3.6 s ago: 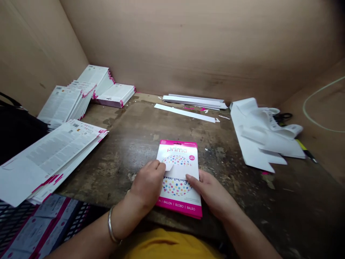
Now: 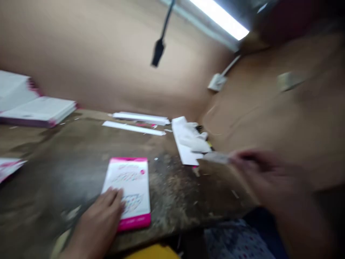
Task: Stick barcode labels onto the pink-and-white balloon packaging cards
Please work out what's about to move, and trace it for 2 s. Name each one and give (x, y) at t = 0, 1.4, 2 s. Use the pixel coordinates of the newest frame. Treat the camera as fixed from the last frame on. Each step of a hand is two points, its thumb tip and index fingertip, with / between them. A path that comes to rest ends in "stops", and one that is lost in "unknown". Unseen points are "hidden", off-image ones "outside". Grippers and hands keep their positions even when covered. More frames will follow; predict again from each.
stack of pink-and-white balloon cards: (127, 191) (123, 193) (121, 199)
white paper band: (129, 188) (124, 190) (119, 195)
white barcode label: (217, 157) (123, 189) (121, 193)
left hand: (117, 210)/(119, 197) (113, 213)/(120, 198) (107, 193)/(107, 186)
right hand: (231, 158)/(233, 158) (131, 185)/(135, 181) (133, 189)/(138, 183)

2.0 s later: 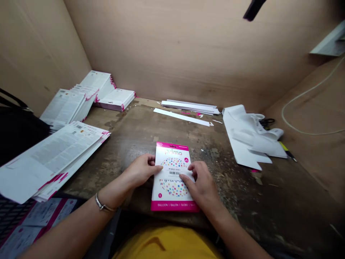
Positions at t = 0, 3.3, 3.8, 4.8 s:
long white label backing strip: (254, 137) (254, 137) (254, 135) (291, 184)
left hand: (164, 168)/(162, 162) (216, 206)/(223, 201) (253, 184)/(261, 185) (330, 199)/(313, 160)
right hand: (184, 172)/(189, 168) (319, 201)/(309, 192) (296, 131)/(288, 137) outside

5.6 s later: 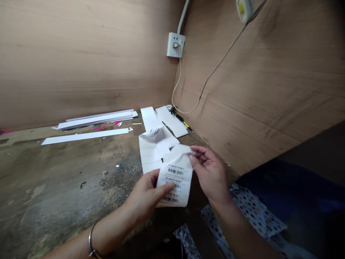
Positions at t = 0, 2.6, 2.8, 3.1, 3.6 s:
long white label backing strip: (166, 167) hidden hidden (156, 167) (157, 166)
white barcode label: hidden hidden hidden (166, 177) (174, 168)
white barcode label: hidden hidden hidden (163, 191) (174, 182)

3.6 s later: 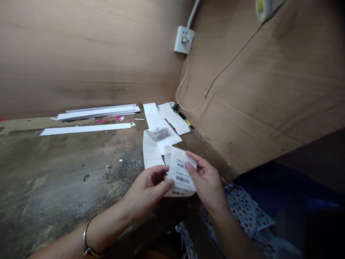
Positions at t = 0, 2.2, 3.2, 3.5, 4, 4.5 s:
long white label backing strip: (168, 162) (176, 154) (167, 161) (169, 160) (174, 159) (180, 158)
white barcode label: (183, 164) outside stops
white barcode label: (182, 178) hidden (175, 176) (261, 141) outside outside
left hand: (180, 180)/(182, 176) (191, 171)/(188, 172) (180, 181)/(180, 190) unknown
right hand: (186, 162)/(185, 153) (271, 162)/(272, 139) (182, 175)/(177, 175) (276, 146)/(266, 141) outside (218, 174)/(222, 156)

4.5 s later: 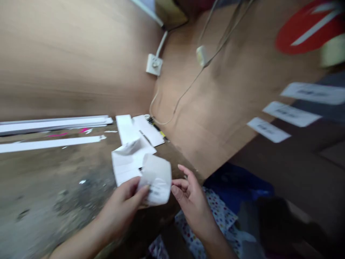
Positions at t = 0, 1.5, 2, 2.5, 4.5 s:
long white label backing strip: (144, 173) hidden hidden (137, 174) hidden
white barcode label: (156, 190) (178, 169) (242, 139) (244, 145) (244, 145)
right hand: (177, 184)/(182, 166) (187, 168)/(183, 168) (245, 146)/(237, 143) (201, 176)/(201, 161) (233, 155)/(228, 153)

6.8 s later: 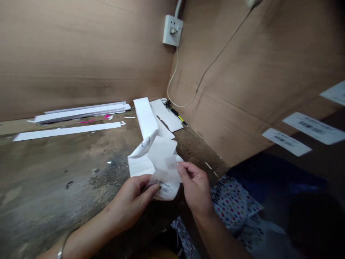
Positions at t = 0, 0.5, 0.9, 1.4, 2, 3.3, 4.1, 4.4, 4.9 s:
long white label backing strip: (157, 164) (155, 163) (158, 160) (155, 158) (149, 158) (161, 160) (151, 154) (152, 155) (152, 160)
white barcode label: (198, 171) (231, 166) (228, 170) stops
white barcode label: (164, 189) (159, 185) (162, 180) (161, 169) (154, 175) hidden (220, 174) stops
white barcode label: hidden hidden hidden (159, 180) hidden (164, 178) (152, 170) (152, 172) (237, 180)
left hand: (162, 186)/(165, 190) (158, 186)/(160, 180) (163, 179)/(164, 175) (160, 177)/(162, 176) (160, 182)/(160, 187) (164, 179)/(164, 176) (159, 176)/(161, 182) (160, 177)/(162, 184) (153, 177)/(155, 176)

